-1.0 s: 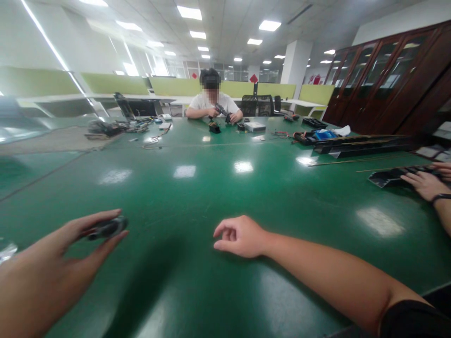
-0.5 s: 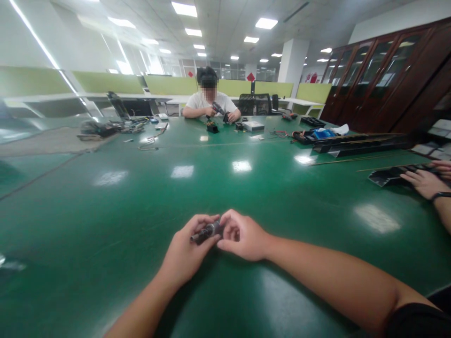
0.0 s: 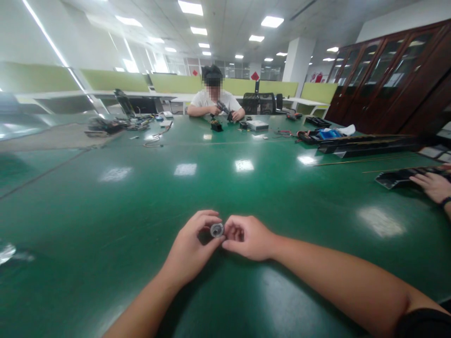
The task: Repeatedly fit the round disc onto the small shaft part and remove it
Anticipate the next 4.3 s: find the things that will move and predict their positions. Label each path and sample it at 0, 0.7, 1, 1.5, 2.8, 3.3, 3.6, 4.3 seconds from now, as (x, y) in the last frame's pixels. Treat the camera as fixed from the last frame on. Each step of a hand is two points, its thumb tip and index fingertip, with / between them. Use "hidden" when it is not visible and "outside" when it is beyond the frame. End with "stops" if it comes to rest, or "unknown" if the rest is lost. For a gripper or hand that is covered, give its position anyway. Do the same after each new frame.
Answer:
right hand: (224, 248)/(225, 239) (226, 243)/(225, 239) (226, 243)/(225, 239) (225, 243)/(224, 240) (225, 241)/(224, 234) (225, 239)/(225, 235) stops

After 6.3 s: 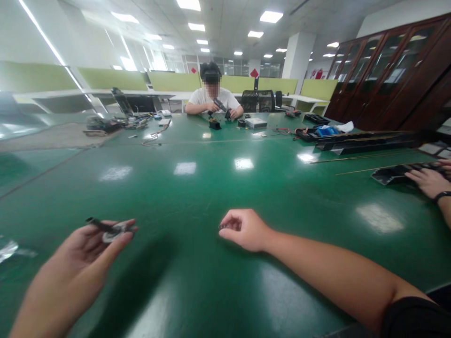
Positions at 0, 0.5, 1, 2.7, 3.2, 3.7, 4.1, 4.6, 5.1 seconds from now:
metal shaft part with grey collar: hidden hidden hidden hidden hidden (153, 216) (214, 225) (214, 224) (210, 229)
right hand: (220, 234)/(221, 229) (219, 237)/(221, 231) (218, 235)/(219, 234) (216, 242)/(220, 240) (216, 242)/(220, 240) (216, 241)/(220, 239) (220, 240)/(223, 235) (218, 243)/(225, 235) (219, 244)/(224, 238)

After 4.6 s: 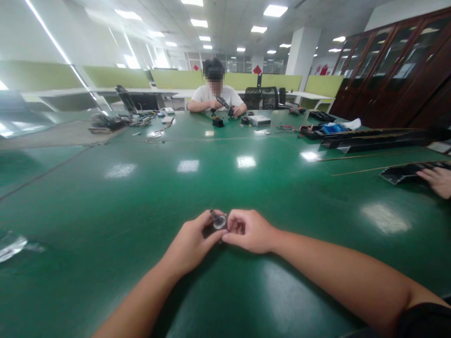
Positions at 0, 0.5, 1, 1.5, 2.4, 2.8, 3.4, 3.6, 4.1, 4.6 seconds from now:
right hand: (223, 241)/(230, 233) (224, 242)/(228, 236) (223, 242)/(226, 234) (228, 230)/(226, 216) (228, 231)/(225, 226) stops

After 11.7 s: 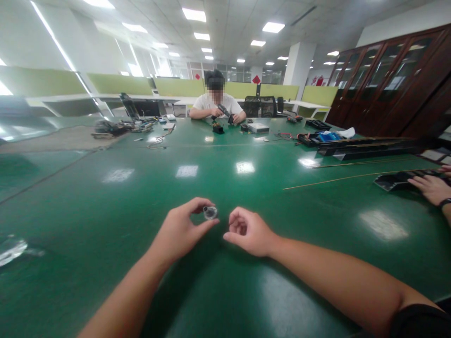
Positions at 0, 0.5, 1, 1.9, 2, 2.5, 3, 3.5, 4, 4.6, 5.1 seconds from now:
metal shaft part with grey collar: (210, 212) (217, 229) (215, 229) (218, 230) (218, 230) (216, 231) stops
left hand: (216, 220)/(212, 210) (221, 235)/(219, 225) (216, 232)/(216, 225) (220, 236)/(225, 222) (219, 237)/(224, 223) (220, 236)/(222, 227) (219, 236)/(220, 227) (219, 236)/(221, 227) (219, 236)/(220, 227) stops
right hand: (223, 240)/(228, 228) (222, 244)/(217, 226) (221, 247)/(216, 228) (227, 240)/(222, 225) (228, 240)/(222, 226) (228, 238)/(224, 231) (228, 237)/(223, 232) (228, 239)/(224, 231) (227, 237)/(226, 231) (226, 238)/(227, 232) (227, 236)/(230, 232)

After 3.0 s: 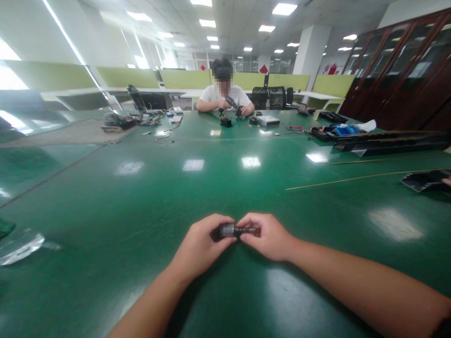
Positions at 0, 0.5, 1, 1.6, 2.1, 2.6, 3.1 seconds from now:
metal shaft part with grey collar: (228, 230) (229, 231) (229, 231) (229, 232) (227, 230) (225, 227) (209, 211)
small dark round disc: (240, 231) (239, 232) (240, 231) (240, 232) (240, 230) (243, 226) (247, 220)
left hand: (233, 236)/(234, 227) (233, 236)/(234, 226) (232, 236)/(234, 227) (231, 235)/(233, 226) (229, 235)/(232, 226) (227, 233)/(229, 222) (216, 217)/(207, 206)
right hand: (242, 238)/(236, 231) (242, 240)/(238, 231) (241, 237)/(240, 231) (240, 239)/(241, 232) (241, 236)/(244, 232) (242, 233)/(245, 229) (246, 224)/(250, 224)

